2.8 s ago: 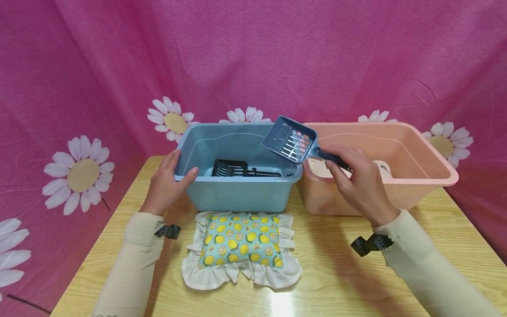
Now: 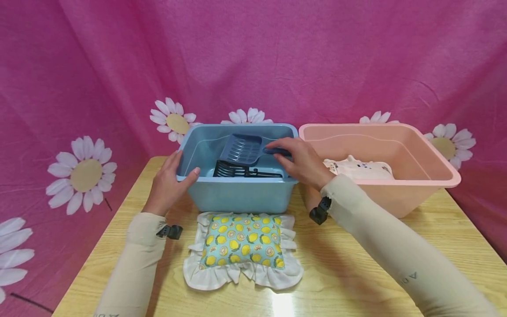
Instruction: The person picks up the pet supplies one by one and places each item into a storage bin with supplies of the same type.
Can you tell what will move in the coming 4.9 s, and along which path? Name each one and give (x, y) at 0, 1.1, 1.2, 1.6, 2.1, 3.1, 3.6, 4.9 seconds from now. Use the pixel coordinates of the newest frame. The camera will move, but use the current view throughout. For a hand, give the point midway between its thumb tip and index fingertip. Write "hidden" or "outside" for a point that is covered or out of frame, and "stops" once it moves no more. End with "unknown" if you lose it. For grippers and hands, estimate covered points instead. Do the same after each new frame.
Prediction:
blue slotted litter scoop: (250, 151) (243, 156) (244, 157) (243, 161) (243, 163) (243, 165) hidden hidden
right hand: (273, 152) (263, 155) (263, 156) (263, 158) (263, 159) stops

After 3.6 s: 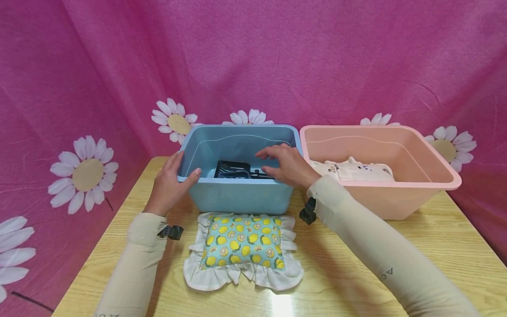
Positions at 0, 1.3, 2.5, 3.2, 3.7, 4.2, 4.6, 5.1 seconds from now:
right hand: (262, 163) (262, 163) (267, 161) (260, 181) (255, 199) (249, 215) (245, 224) (240, 234)

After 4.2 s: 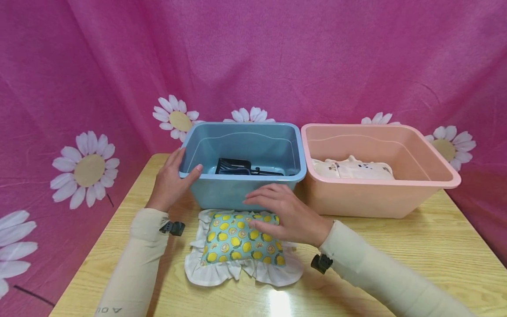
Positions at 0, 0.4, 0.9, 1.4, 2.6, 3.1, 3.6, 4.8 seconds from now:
lemon-print pillow with white ruffle: (243, 240) (243, 240) (243, 240) (243, 240) (243, 240) (244, 240) (245, 237) (267, 227)
right hand: (250, 212) (247, 221) (241, 231) (237, 236) (237, 239) (238, 237) (238, 233) (263, 221)

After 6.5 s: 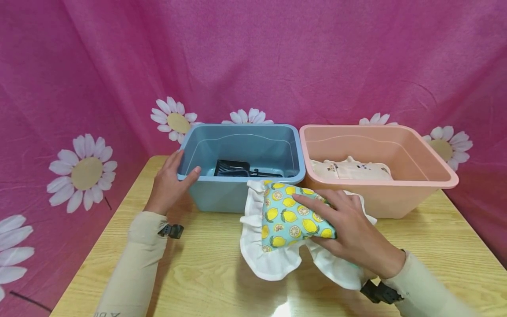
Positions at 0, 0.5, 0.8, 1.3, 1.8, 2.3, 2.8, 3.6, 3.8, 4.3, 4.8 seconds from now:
lemon-print pillow with white ruffle: (310, 221) (332, 206) (342, 196) (354, 179) (364, 167) (367, 158) (367, 152) (363, 150) (360, 150) (356, 150) (353, 153)
right hand: (303, 216) (325, 204) (334, 195) (345, 176) (351, 168) (356, 157) (357, 151) (351, 148) (349, 149) (344, 151) (342, 153)

